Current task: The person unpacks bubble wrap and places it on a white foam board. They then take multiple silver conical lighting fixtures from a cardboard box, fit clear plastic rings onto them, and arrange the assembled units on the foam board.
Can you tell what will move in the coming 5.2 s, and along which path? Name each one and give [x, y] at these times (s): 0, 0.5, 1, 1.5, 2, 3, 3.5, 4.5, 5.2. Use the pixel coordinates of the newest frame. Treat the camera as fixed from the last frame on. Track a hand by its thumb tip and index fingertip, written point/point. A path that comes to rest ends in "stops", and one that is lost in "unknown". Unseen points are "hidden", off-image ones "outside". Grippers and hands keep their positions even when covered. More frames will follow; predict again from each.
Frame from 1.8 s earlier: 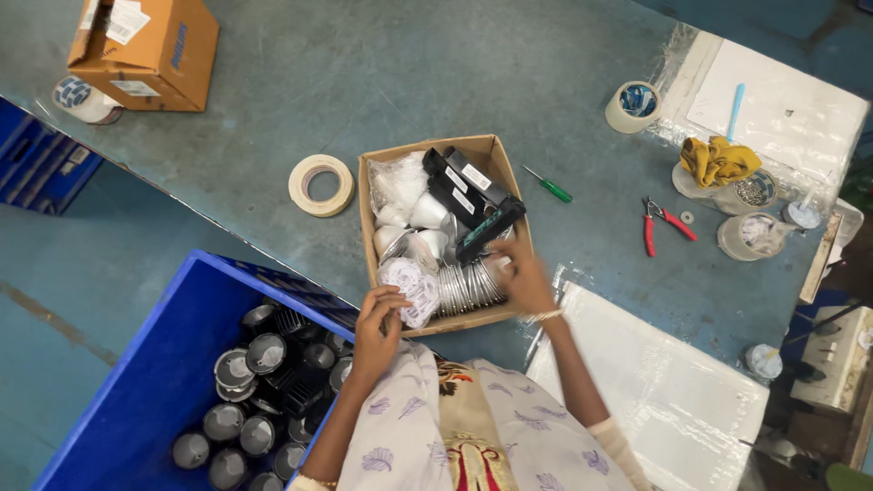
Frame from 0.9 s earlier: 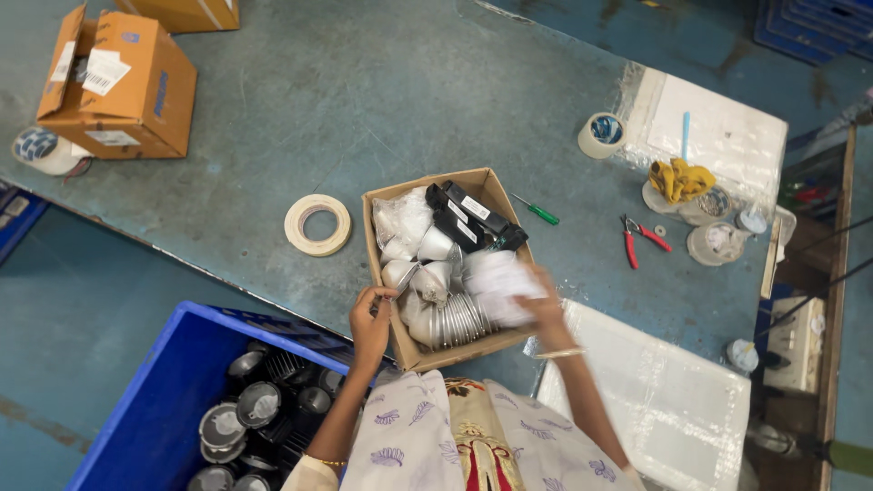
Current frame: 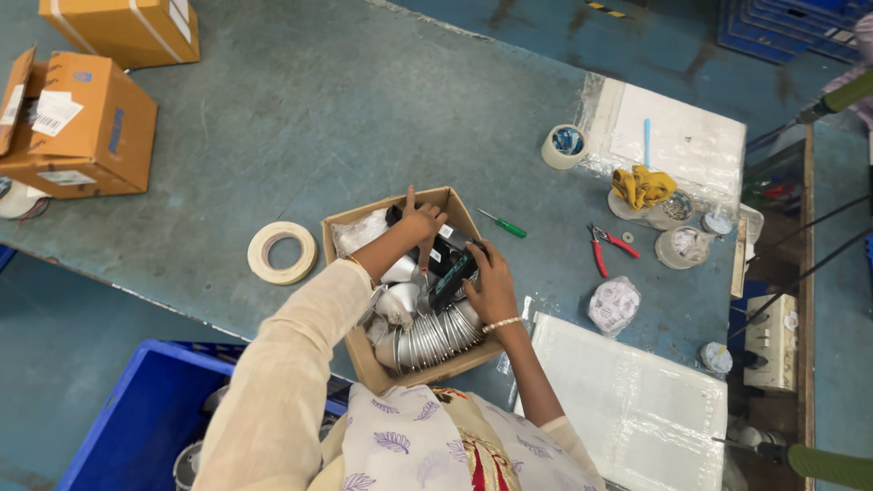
bunch of black LED drivers: [431, 240] [429, 238] [436, 189] [376, 254] [270, 256] [174, 133] [173, 143] stops
single black LED driver: [456, 277] [452, 283] [546, 267] [412, 264] [247, 273] [188, 140] hidden hidden hidden
open cardboard box of silver cones: [416, 291] [416, 291] [416, 291] [416, 291] [416, 291] [416, 291] [416, 291] [415, 261] [411, 262]
translucent plastic bag for clear rings: [359, 235] [359, 235] [359, 235] [359, 235] [359, 235] [359, 235] [359, 235] [359, 235] [388, 213]
left hand: [422, 273]/[441, 215] [415, 262]/[435, 231] [438, 220]/[441, 194] [360, 256]/[395, 241] [212, 271]/[249, 241] [153, 106]/[167, 115] [317, 247]/[307, 237] [363, 248]/[337, 228] [422, 219]/[400, 203]
right hand: [465, 285]/[472, 248] [462, 294]/[465, 265] [548, 277]/[539, 276] [415, 259]/[425, 252] [374, 273]/[370, 247] [491, 280]/[495, 261] [483, 271]/[491, 245] [461, 301]/[459, 282] [456, 305]/[451, 299]

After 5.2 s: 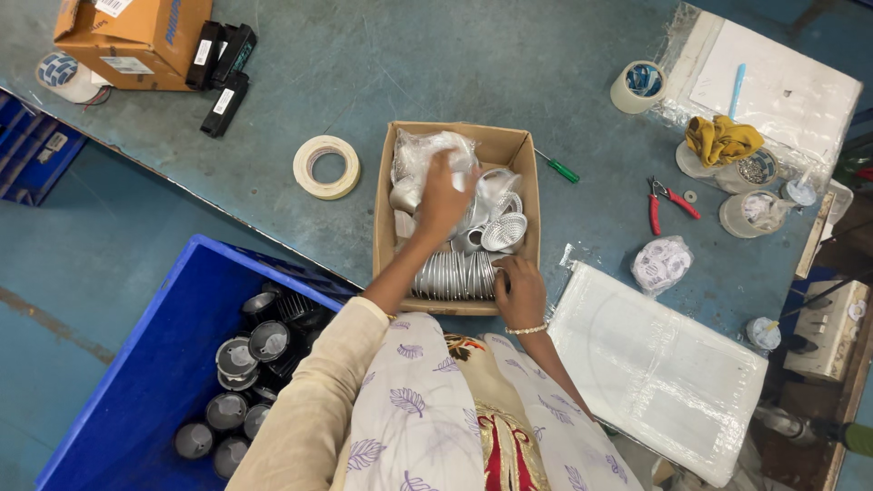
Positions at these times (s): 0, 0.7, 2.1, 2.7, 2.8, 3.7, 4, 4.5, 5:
open cardboard box of silver cones: [456, 218] [457, 216] [457, 203] [455, 209] [454, 210] [447, 210] [444, 216] stops
small clear bag of screws: hidden hidden [421, 223] [611, 244] [628, 239] [610, 225] stops
translucent plastic bag for clear rings: [436, 161] [429, 140] [557, 290] [573, 313] [573, 313] [551, 306] [581, 283] [570, 275] [568, 274]
left hand: [476, 175]/[453, 153] [460, 138]/[452, 139] [419, 229]/[418, 223] [419, 269]/[410, 255] [409, 287]/[401, 275] [424, 271]/[410, 244] [428, 268]/[409, 241] [426, 274]/[408, 244] [425, 275]/[407, 246]
right hand: [500, 273]/[495, 265] [499, 270]/[496, 261] [523, 281]/[540, 250] [613, 243]/[621, 238] [627, 241]/[637, 233] [553, 306]/[556, 294] [612, 296]/[619, 291] [606, 326]/[613, 320] [574, 289]/[589, 283]

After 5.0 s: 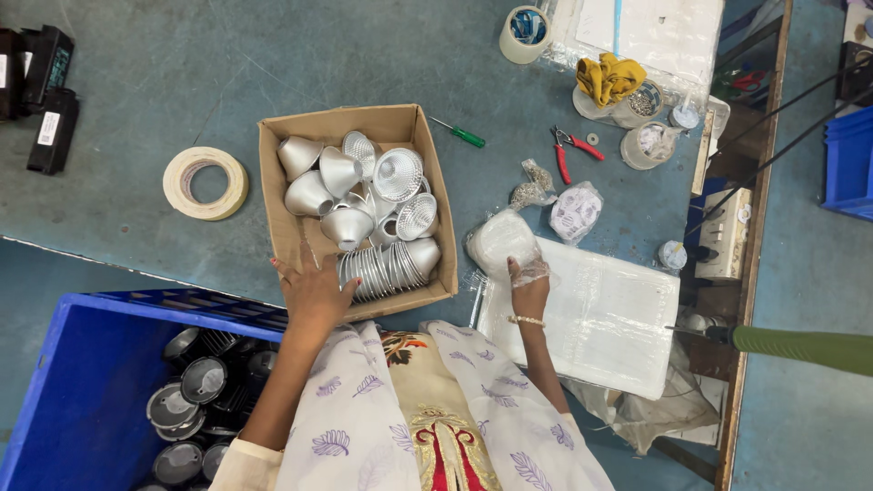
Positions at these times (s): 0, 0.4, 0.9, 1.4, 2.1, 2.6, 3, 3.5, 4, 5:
translucent plastic bag for clear rings: [502, 245] [491, 243] [495, 248] [489, 259] [482, 268] [496, 273] [521, 283] [522, 281] [520, 289] [569, 324]
left hand: [358, 283]/[330, 257] [358, 284]/[334, 256] [377, 241]/[370, 228] [464, 264]/[504, 221] [475, 219]/[479, 222] [473, 219]/[479, 219] [470, 217]/[476, 219] [468, 222]/[475, 221] [471, 222]/[478, 218] [516, 297]/[535, 262]
right hand: [511, 260]/[524, 250] [497, 250]/[509, 242] [510, 262]/[521, 245] [497, 271]/[501, 256] [490, 278]/[499, 279] [516, 291]/[521, 294] [557, 302]/[560, 295] [526, 300]/[568, 277] [559, 299]/[552, 292] [593, 325]/[591, 321]

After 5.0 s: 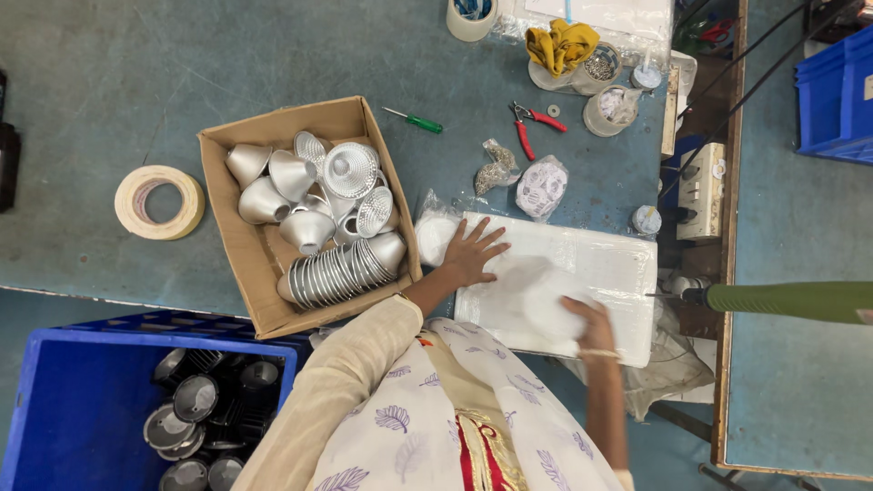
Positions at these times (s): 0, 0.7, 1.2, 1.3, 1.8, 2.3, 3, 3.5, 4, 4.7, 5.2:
translucent plastic bag for clear rings: [546, 303] [523, 285] [512, 280] [511, 278] [538, 278] [528, 286] [520, 283] [517, 290] [521, 287] [516, 296] [503, 291]
left hand: [494, 281]/[509, 244] [493, 278]/[506, 243] [505, 260]/[509, 235] [503, 254]/[506, 232] [525, 253]/[520, 252] [512, 259]/[504, 263] [507, 267]/[491, 270] [498, 274]/[484, 272] [499, 275]/[494, 270] stops
right hand: [568, 301]/[567, 296] [529, 292]/[552, 264] [523, 294]/[551, 260] [539, 287]/[562, 259] [561, 287]/[555, 276] [554, 295]/[545, 273] [541, 286]/[529, 270] [536, 293]/[533, 280] [536, 295]/[534, 283] [529, 297]/[527, 282] [527, 288]/[512, 271]

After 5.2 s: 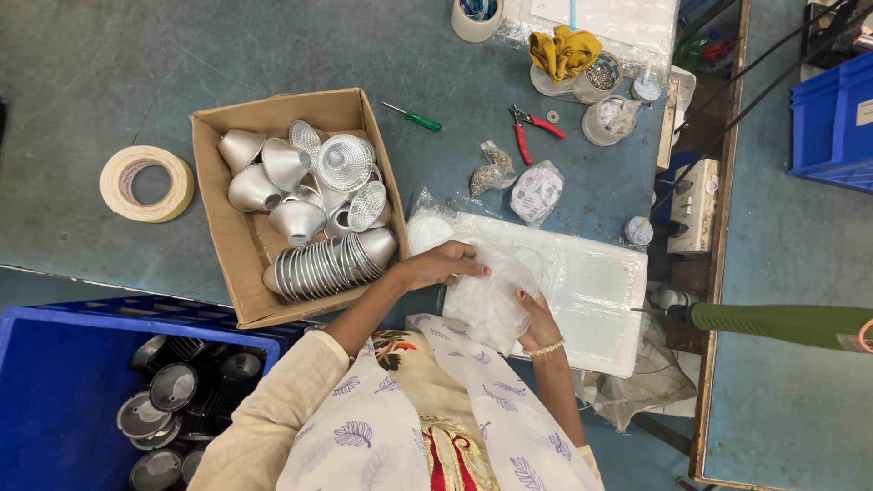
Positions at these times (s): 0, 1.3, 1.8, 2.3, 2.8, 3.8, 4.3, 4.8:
translucent plastic bag for clear rings: [495, 293] [475, 274] [454, 277] [516, 286] [567, 275] [469, 268] [472, 279] [470, 280]
small bag of white discs: [428, 229] [428, 229] [428, 229] [454, 246] [441, 233] stops
left hand: [488, 272]/[487, 274] [486, 255]/[495, 248] [463, 226]/[496, 236] [462, 235]/[461, 232] [470, 239]/[466, 228] [470, 224]/[497, 228] [484, 241]/[489, 222] [477, 246]/[484, 232]
right hand: [519, 292]/[505, 275] [500, 280]/[499, 258] [482, 289]/[485, 259] [553, 291]/[555, 278] [601, 284]/[597, 271] [479, 275]/[494, 246] [482, 276]/[481, 254] [477, 274]/[483, 257]

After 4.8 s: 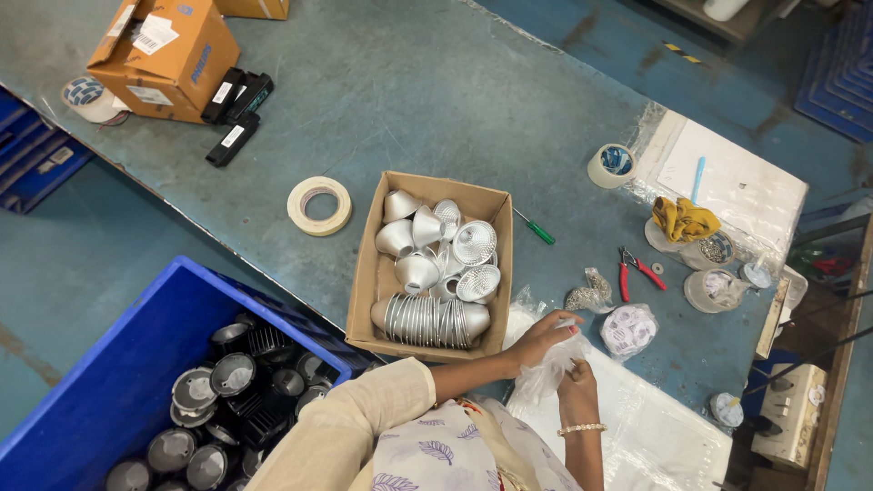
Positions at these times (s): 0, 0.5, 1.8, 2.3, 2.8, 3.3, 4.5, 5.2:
translucent plastic bag for clear rings: [550, 367] [549, 358] [607, 407] [597, 391] [597, 391] [649, 406] [564, 271] [533, 330]
stack of clear plastic rings: hidden hidden hidden hidden hidden [595, 406] [545, 349] [584, 372]
left hand: [571, 333]/[579, 324] [548, 314]/[553, 313] [591, 381]/[586, 365] [601, 370]/[608, 377] [601, 357]/[610, 367] [622, 383]/[626, 399] [559, 267]/[559, 276] [552, 313]/[565, 318]
right hand: [555, 367]/[563, 354] [566, 368]/[570, 353] [634, 429]/[636, 420] [626, 422]/[636, 417] [621, 418]/[622, 418] [692, 427]/[701, 427] [537, 358]/[573, 349] [599, 375]/[601, 366]

